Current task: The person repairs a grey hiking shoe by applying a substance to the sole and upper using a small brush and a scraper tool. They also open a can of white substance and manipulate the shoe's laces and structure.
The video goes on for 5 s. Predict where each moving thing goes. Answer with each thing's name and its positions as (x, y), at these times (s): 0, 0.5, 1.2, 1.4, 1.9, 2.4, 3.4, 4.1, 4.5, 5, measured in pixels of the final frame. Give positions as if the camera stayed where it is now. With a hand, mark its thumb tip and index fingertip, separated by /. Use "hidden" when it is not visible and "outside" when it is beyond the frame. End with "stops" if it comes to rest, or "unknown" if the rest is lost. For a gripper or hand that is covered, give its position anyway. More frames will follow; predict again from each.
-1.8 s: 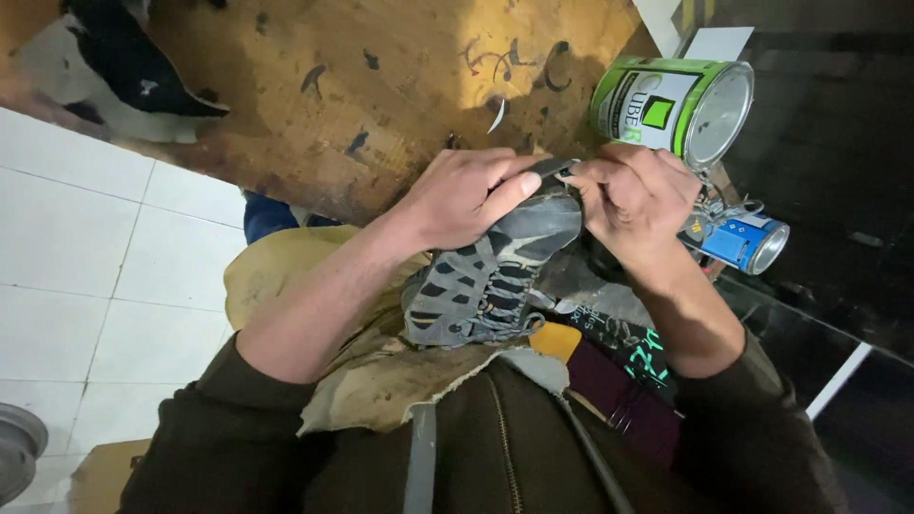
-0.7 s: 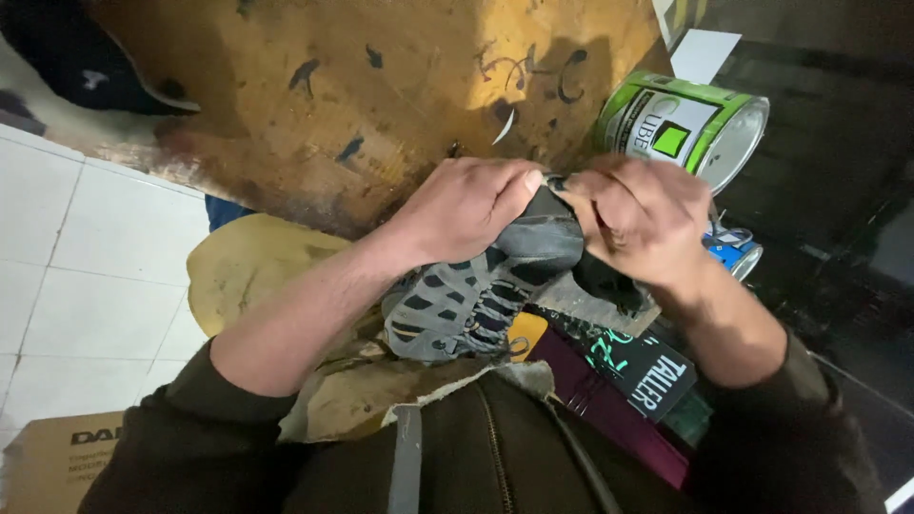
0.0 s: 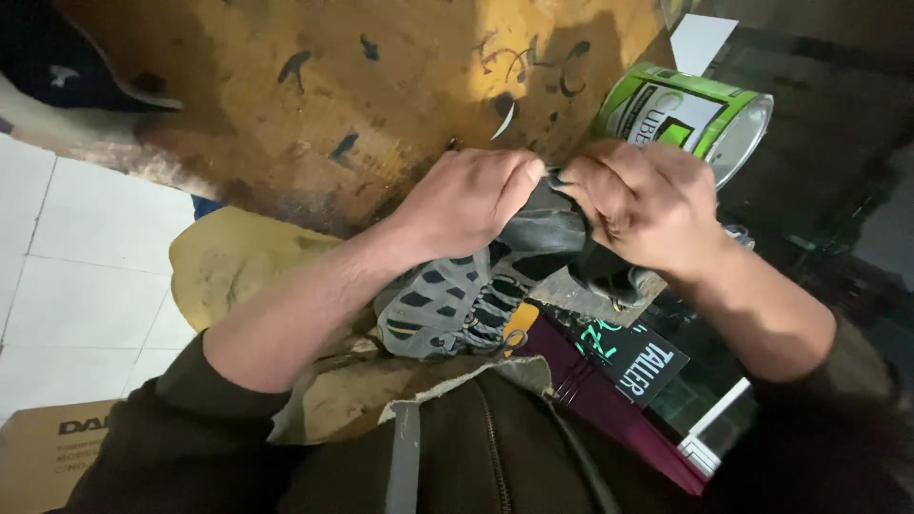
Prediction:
grey hiking shoe: (478, 271) (479, 274) (482, 273) (479, 273) (480, 275) (481, 277) (481, 283) (469, 301) (462, 305) (462, 305)
left hand: (535, 167)/(510, 200) (530, 170)/(511, 203) (531, 175)/(518, 201) (529, 172)/(527, 200) (536, 172)/(537, 192) (537, 177)/(527, 199) (531, 262)/(531, 204) (528, 273)/(513, 197) (532, 260)/(511, 178) (521, 254)/(503, 190)
right hand: (572, 172)/(578, 173) (584, 174)/(587, 179) (556, 179)/(557, 172) (582, 184)/(590, 179) (586, 181)/(599, 185) (572, 181)/(576, 184) (589, 180)/(597, 182) (555, 219)/(569, 216) (513, 210)/(533, 211) (494, 203)/(514, 204)

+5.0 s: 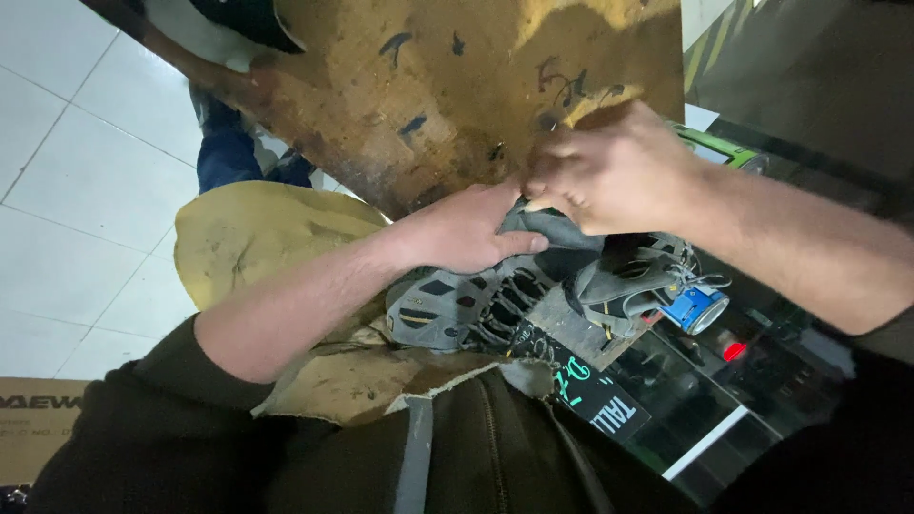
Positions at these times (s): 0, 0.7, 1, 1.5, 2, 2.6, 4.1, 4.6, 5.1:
grey hiking shoe: (486, 286) (541, 298) (562, 310) (562, 319) (570, 332) (569, 345) (610, 359) (602, 362) (612, 369)
small blue scraper piece: hidden (618, 340) (553, 312) (597, 253) hidden hidden hidden hidden hidden
left hand: (554, 239)/(536, 187) (560, 286)/(557, 228) (568, 304)/(593, 226) (593, 280)/(626, 239) (603, 278)/(621, 239) (588, 289)/(590, 263) (677, 290)/(619, 297) (693, 333)/(639, 309) (697, 326)/(633, 312)
right hand: (534, 190)/(553, 193) (648, 336)/(629, 326) (562, 299)/(562, 296) (587, 250)/(608, 233) (616, 299)/(652, 262) (646, 293)/(629, 276) (686, 296)/(692, 276) (634, 283)/(648, 262) (669, 298)/(675, 280)

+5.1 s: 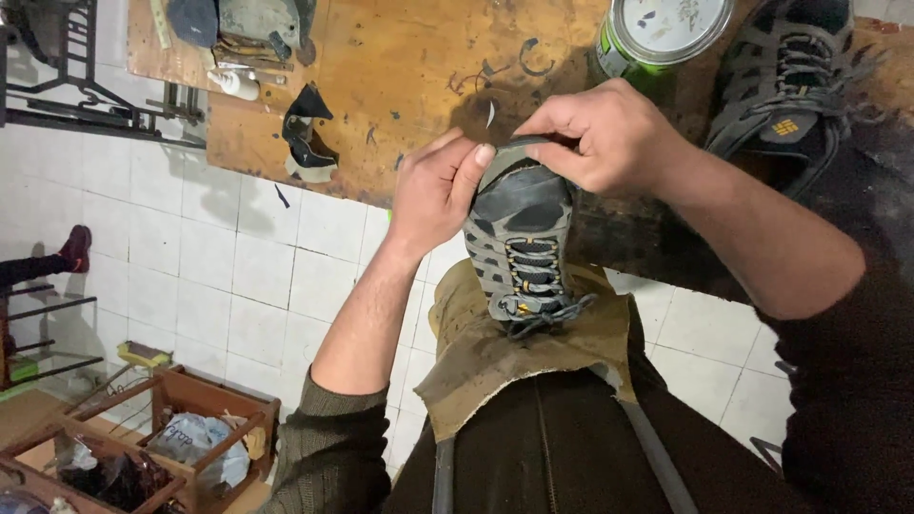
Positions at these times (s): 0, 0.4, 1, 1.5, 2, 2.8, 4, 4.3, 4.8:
grey hiking shoe: (521, 237) (524, 235) (514, 240) (516, 237) (512, 237) (510, 229) (500, 231) (484, 248) (505, 263)
left hand: (486, 151)/(469, 176) (488, 146)/(478, 174) (477, 185)/(496, 154) (503, 234)/(499, 147) (510, 202)/(500, 147) (481, 180)/(491, 140) (495, 146)/(466, 167) (463, 178)/(452, 204) (488, 280)/(489, 237)
right hand: (528, 150)/(519, 135) (500, 151)/(534, 141) (516, 173)/(501, 148) (533, 217)/(527, 145) (525, 192)/(525, 135) (540, 163)/(532, 138) (509, 163)/(515, 161) (484, 186)/(498, 206) (486, 186)/(498, 206)

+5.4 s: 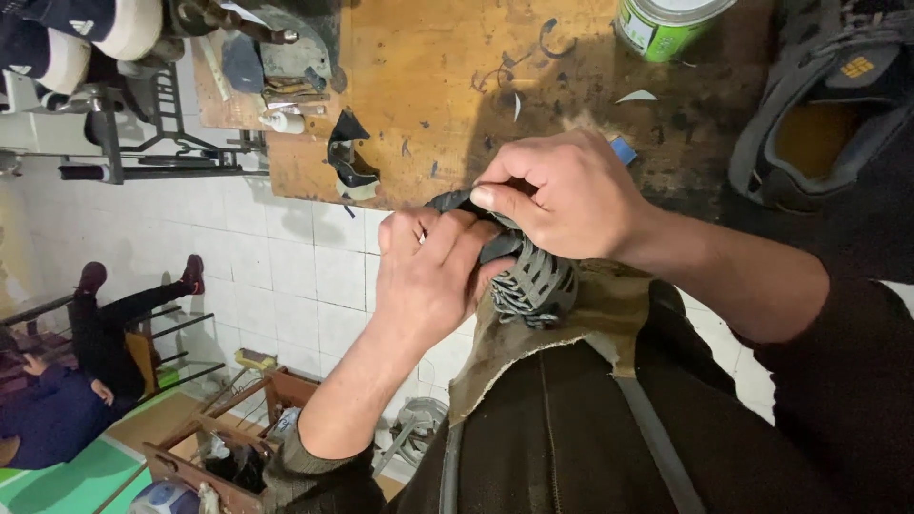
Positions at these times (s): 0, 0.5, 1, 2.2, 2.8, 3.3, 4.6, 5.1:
grey hiking shoe: (523, 268) (507, 271) (424, 319) (410, 329) (419, 335) (435, 323) (462, 229) (482, 119)
left hand: (512, 264)/(492, 232) (455, 262)/(448, 208) (354, 286)/(361, 302) (339, 269)/(364, 269) (335, 307)/(351, 277) (370, 309)/(330, 300) (410, 161)/(406, 136) (467, 4)/(468, 13)
right hand: (479, 188)/(487, 193) (476, 199)/(479, 202) (416, 364)/(404, 266) (416, 321)/(400, 296) (432, 325)/(421, 296) (425, 293)/(424, 283) (582, 359)/(610, 299) outside

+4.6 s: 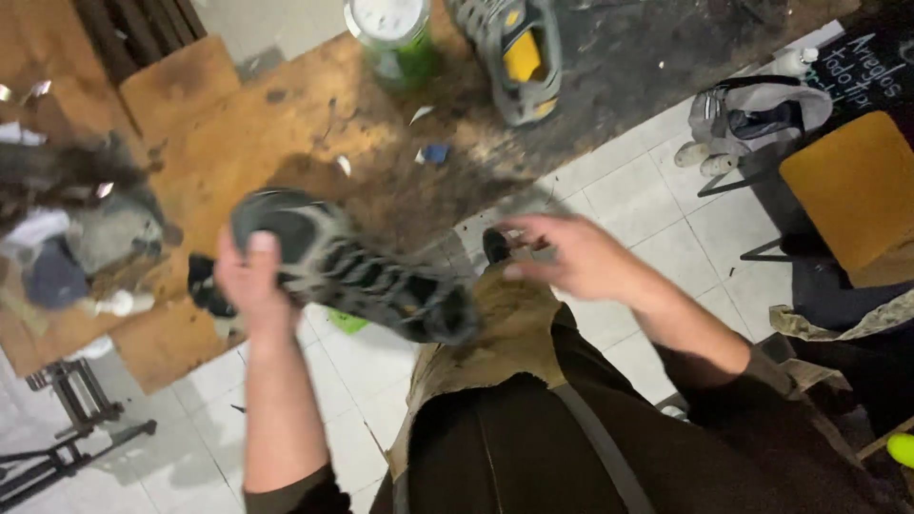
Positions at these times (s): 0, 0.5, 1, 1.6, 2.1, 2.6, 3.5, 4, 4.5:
grey hiking shoe: (350, 268) (307, 206) (338, 144) stops
small dark-handled brush: hidden (600, 13) outside outside outside outside outside (600, 58) outside
left hand: (267, 234)/(251, 217) (249, 115)/(255, 125) (324, 38)/(317, 28) outside (546, 5)/outside (547, 40)/(537, 35) (554, 41)/(555, 30) (542, 100)/(530, 98) (573, 84)/(566, 41)
right hand: (500, 269)/(484, 215) (627, 29)/outside outside outside outside outside (594, 8)/(587, 2) (592, 54)/(592, 38) outside

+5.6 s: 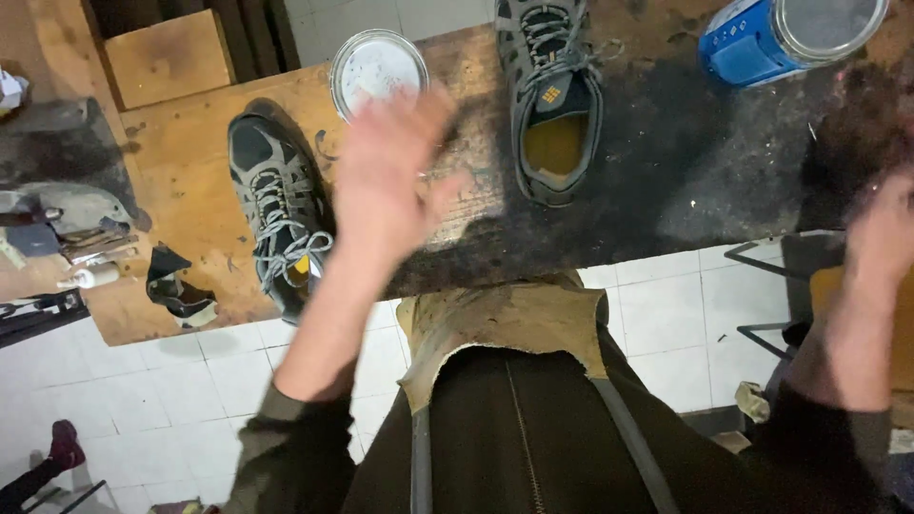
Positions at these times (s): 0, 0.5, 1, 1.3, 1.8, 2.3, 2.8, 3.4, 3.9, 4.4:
grey hiking shoe: (551, 93) (551, 93) (616, 93) (642, 114) stops
small dark-handled brush: hidden (677, 172) (688, 144) (732, 217) (676, 260) (662, 274) (623, 249) (638, 261) (755, 255) (776, 199)
red-handled screwdriver: hidden (611, 228) (604, 191) (655, 234) (595, 265) (594, 267) (569, 259) (579, 265) (717, 253) (728, 175)
green-labelled metal can: (383, 83) (400, 105) (463, 189) (477, 208) (486, 224) (487, 224) (489, 224) (495, 223) (496, 213) (496, 213)
round metal can lid: (378, 71) (384, 93) (458, 185) (476, 205) (484, 223) (484, 221) (487, 223) (495, 223) (463, 184) (382, 55)
left hand: (481, 181)/(449, 91) (427, 129)/(369, 25) (492, 225)/(465, 128) (501, 253)/(509, 157) (505, 268)/(532, 197) (515, 270)/(531, 195) (512, 266)/(531, 197) (528, 294)/(535, 200) (450, 192)/(488, 146) (409, 73)/(396, 15)
right hand: (884, 194)/(899, 171) (583, 228)/(619, 219) (628, 188)/(643, 174) (638, 257)/(681, 213) (603, 267)/(609, 269) (662, 273)/(608, 272) (586, 273)/(576, 259) (584, 276)/(581, 263) (710, 248)/(709, 227) (732, 203)/(744, 170)

